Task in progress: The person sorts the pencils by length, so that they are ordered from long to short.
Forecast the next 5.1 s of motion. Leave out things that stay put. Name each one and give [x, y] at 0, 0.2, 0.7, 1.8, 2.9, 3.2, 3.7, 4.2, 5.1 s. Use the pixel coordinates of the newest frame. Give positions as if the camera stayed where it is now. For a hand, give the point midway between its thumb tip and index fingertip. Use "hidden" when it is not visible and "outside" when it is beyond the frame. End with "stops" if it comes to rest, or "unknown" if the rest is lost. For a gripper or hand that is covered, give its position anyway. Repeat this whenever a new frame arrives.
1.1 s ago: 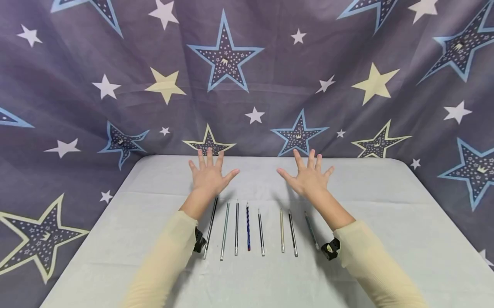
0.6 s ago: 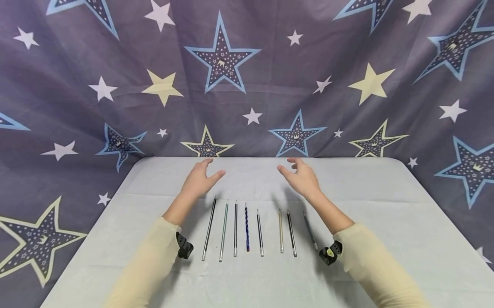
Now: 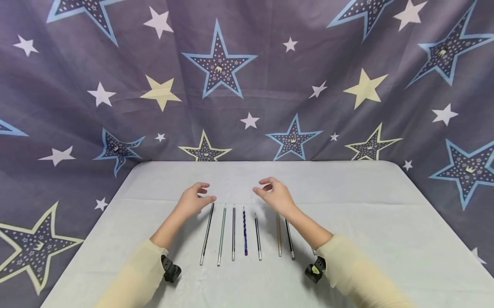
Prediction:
left hand: [207, 190] [208, 197] [208, 205] [208, 210] [208, 210] [207, 210] [205, 209] [204, 206] [210, 200]
right hand: [252, 185] [241, 195] [222, 210] [216, 215] [215, 219] [216, 219] [216, 221] [216, 218] [218, 213]

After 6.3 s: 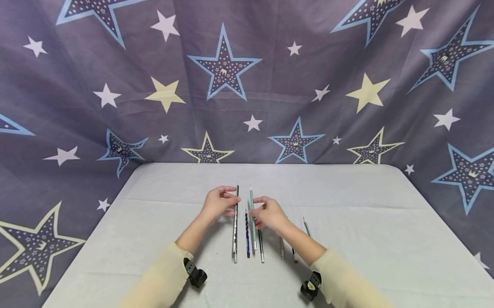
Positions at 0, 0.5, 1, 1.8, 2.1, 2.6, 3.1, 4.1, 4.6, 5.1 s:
long black pencil: [235, 220] [242, 218] [246, 219] [249, 217] [248, 216] [243, 205] [231, 192] [217, 194] [210, 195] [206, 199]
long teal pencil: [253, 219] [260, 218] [263, 219] stops
left hand: [234, 194] [241, 193] [245, 193] [246, 192] [245, 191] [240, 183] [229, 172] [215, 173] [210, 176] [206, 180]
right hand: [245, 206] [252, 205] [255, 206] stops

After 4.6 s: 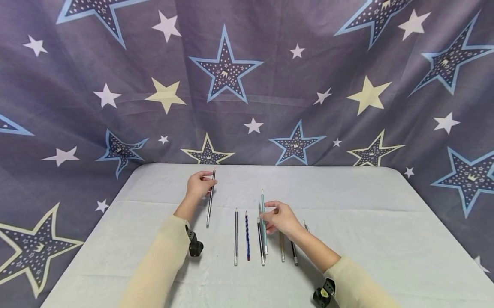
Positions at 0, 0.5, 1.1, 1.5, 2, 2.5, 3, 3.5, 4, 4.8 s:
long black pencil: [211, 197] [206, 201] [205, 205] stops
long teal pencil: [265, 222] [265, 222] [265, 223] [265, 223] [264, 220] [258, 216] [250, 211] [240, 209] [234, 206] [222, 205]
left hand: [210, 177] [206, 181] [204, 187] [205, 189] stops
right hand: [257, 210] [257, 210] [258, 211] [258, 210] [256, 208] [251, 204] [244, 199] [234, 197] [229, 194] [218, 193]

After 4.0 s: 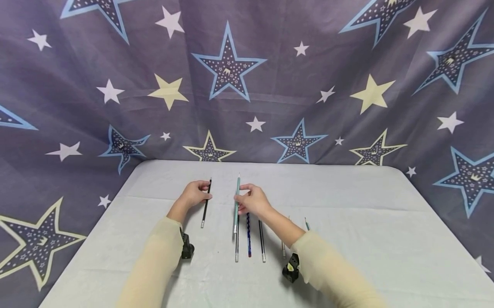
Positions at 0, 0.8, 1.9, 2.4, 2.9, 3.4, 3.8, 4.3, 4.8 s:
long teal pencil: [236, 204] [223, 203] [215, 201] [215, 202] stops
right hand: [231, 192] [220, 190] [212, 189] stops

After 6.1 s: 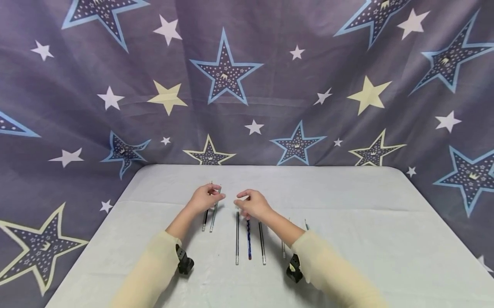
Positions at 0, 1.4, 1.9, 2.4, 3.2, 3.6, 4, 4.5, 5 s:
blue patterned pencil: [249, 235] [249, 235] [249, 235] [249, 235] [249, 235] [249, 236] [250, 236] [256, 234] [257, 228]
left hand: [218, 191] [235, 215] [235, 216] [235, 218] [235, 218] [232, 218] [231, 216] [231, 218] [235, 210]
right hand: [231, 199] [242, 216] [242, 218] [242, 220] [241, 223] [241, 224] [244, 224] [247, 221] [247, 215]

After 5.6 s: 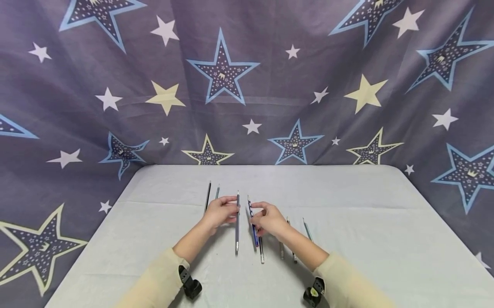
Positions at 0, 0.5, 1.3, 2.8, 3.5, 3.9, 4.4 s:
dark striped pencil: [238, 222] [237, 219] [238, 217] [236, 215] [227, 210] [225, 208] [223, 207]
left hand: [234, 203] [232, 199] [233, 198] [231, 195] [224, 192] stops

